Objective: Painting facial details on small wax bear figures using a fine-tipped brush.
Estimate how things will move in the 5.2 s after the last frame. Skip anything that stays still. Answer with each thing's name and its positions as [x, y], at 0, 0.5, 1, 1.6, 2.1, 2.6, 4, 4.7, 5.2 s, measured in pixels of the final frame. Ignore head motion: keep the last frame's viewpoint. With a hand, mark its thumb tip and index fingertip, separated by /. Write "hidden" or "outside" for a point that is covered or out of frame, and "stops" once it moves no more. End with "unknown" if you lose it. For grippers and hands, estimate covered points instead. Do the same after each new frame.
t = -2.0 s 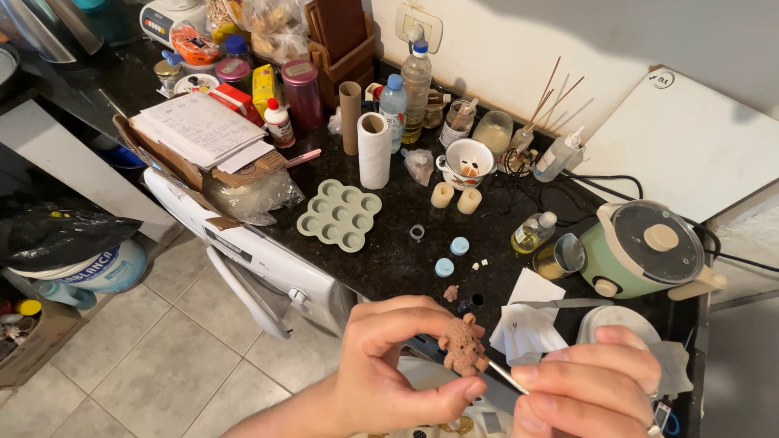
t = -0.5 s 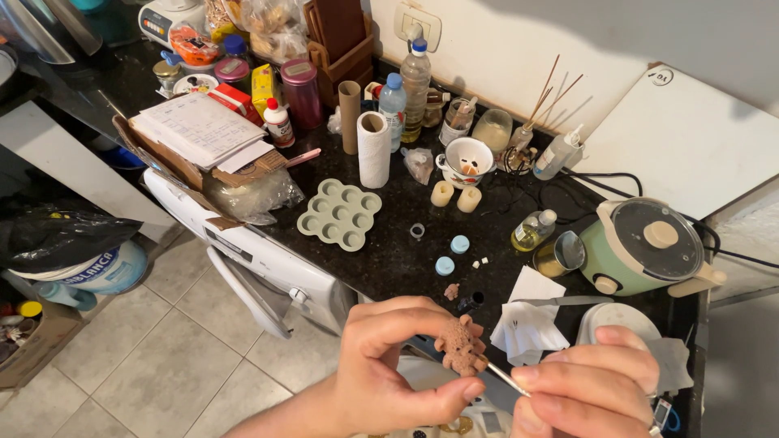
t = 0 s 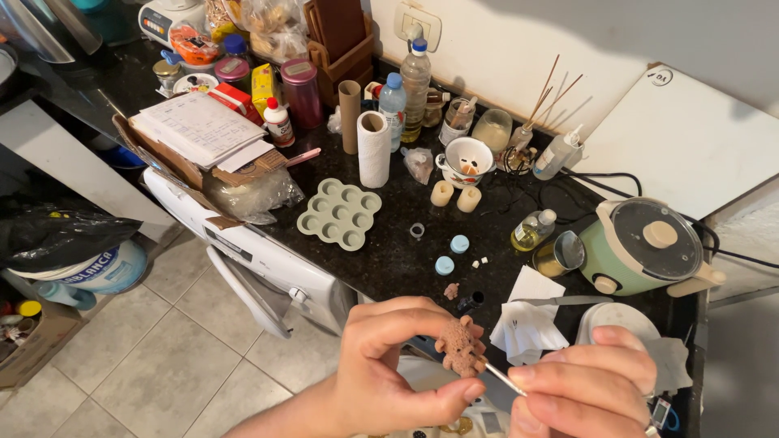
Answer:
brown wax bear figure: [461, 347] [462, 349] [458, 350] [455, 348] [455, 346] [455, 346] [456, 347] [454, 334] [438, 291]
fine-tipped paintbrush: [516, 386] [518, 387] [528, 389] [530, 382] [616, 336] [612, 340] [614, 343] [608, 380] [687, 368]
left hand: [485, 383]/[471, 349] [487, 383]/[471, 351] [472, 388]/[466, 354] [467, 392]/[473, 362] [455, 388]/[475, 358] [457, 388]/[478, 357] [459, 391]/[479, 356] [481, 377]/[463, 353] [451, 319]/[455, 285]
right hand: [534, 402]/[540, 408] [533, 403]/[543, 408] [542, 402]/[562, 389] [549, 392]/[553, 386] [549, 337]/[547, 332] [536, 340]/[537, 332] [541, 339]/[545, 333] [535, 348]/[534, 346] [659, 352]/[651, 338]

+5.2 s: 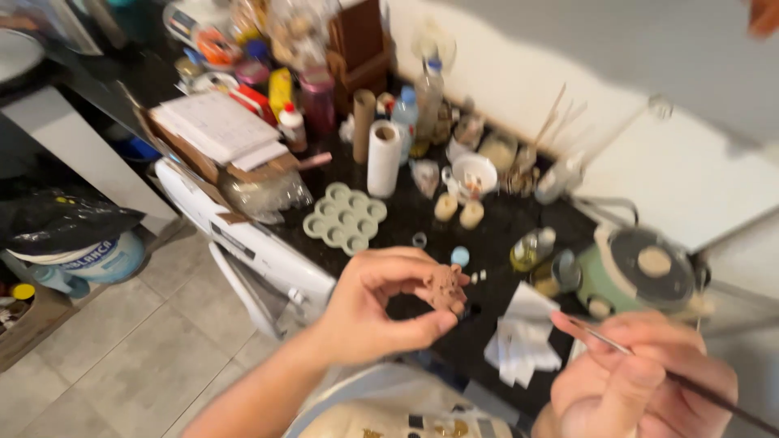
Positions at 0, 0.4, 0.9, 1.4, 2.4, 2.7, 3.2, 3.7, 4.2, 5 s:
brown wax bear figure: [446, 290] [448, 223] [449, 214] [428, 263] [513, 228] [425, 286] [427, 295] stops
fine-tipped paintbrush: [676, 378] [672, 364] [658, 358] [702, 381] [730, 409] [714, 386] [689, 379] hidden hidden [542, 368]
translucent paint bottle cap: [419, 241] [419, 241] [419, 241] [419, 241] [419, 241] [419, 241] [419, 241] [419, 241] [419, 241] [434, 231]
left hand: [453, 320]/[460, 289] [448, 251]/[461, 225] [453, 243]/[466, 217] [428, 278]/[425, 263] [507, 259]/[516, 230] [429, 294]/[423, 288] [428, 307]/[428, 285] [340, 248]/[341, 250] [411, 270]/[396, 267] [435, 244]/[435, 221]
right hand: [650, 360]/[643, 350] [667, 343]/[656, 329] [643, 333]/[632, 324] [736, 392]/[685, 383] [776, 424]/[727, 422] [702, 367]/[688, 369] [712, 383]/[701, 387] unknown

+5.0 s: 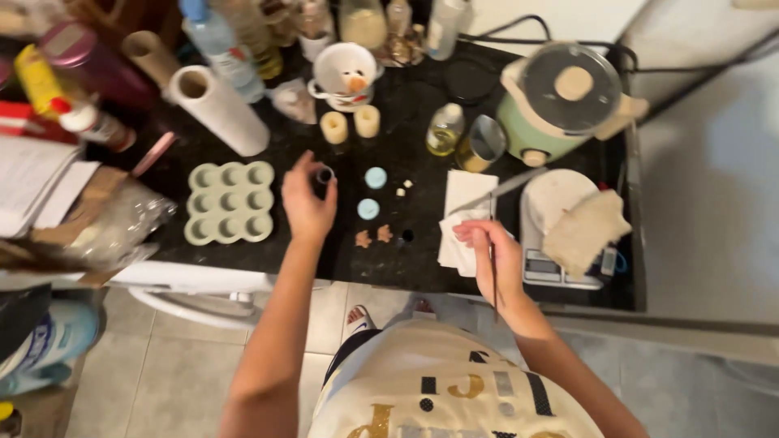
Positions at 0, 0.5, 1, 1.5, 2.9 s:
fine-tipped paintbrush: [493, 270] [485, 237] [442, 240] [513, 238] [543, 327]
small black paint bottle: [405, 237] [405, 237] [405, 242] [426, 244] [397, 290]
translucent paint bottle cap: [324, 176] [425, 233] [411, 235] [462, 237] [439, 274]
left hand: [338, 186]/[321, 163] [433, 252]/[399, 200] [417, 248]/[395, 237] [443, 259]/[438, 226] [417, 331]/[421, 302]
right hand: [473, 228]/[460, 228] [435, 238]/[425, 223] [419, 242]/[415, 228] [472, 245]/[459, 226] [444, 303]/[474, 290]

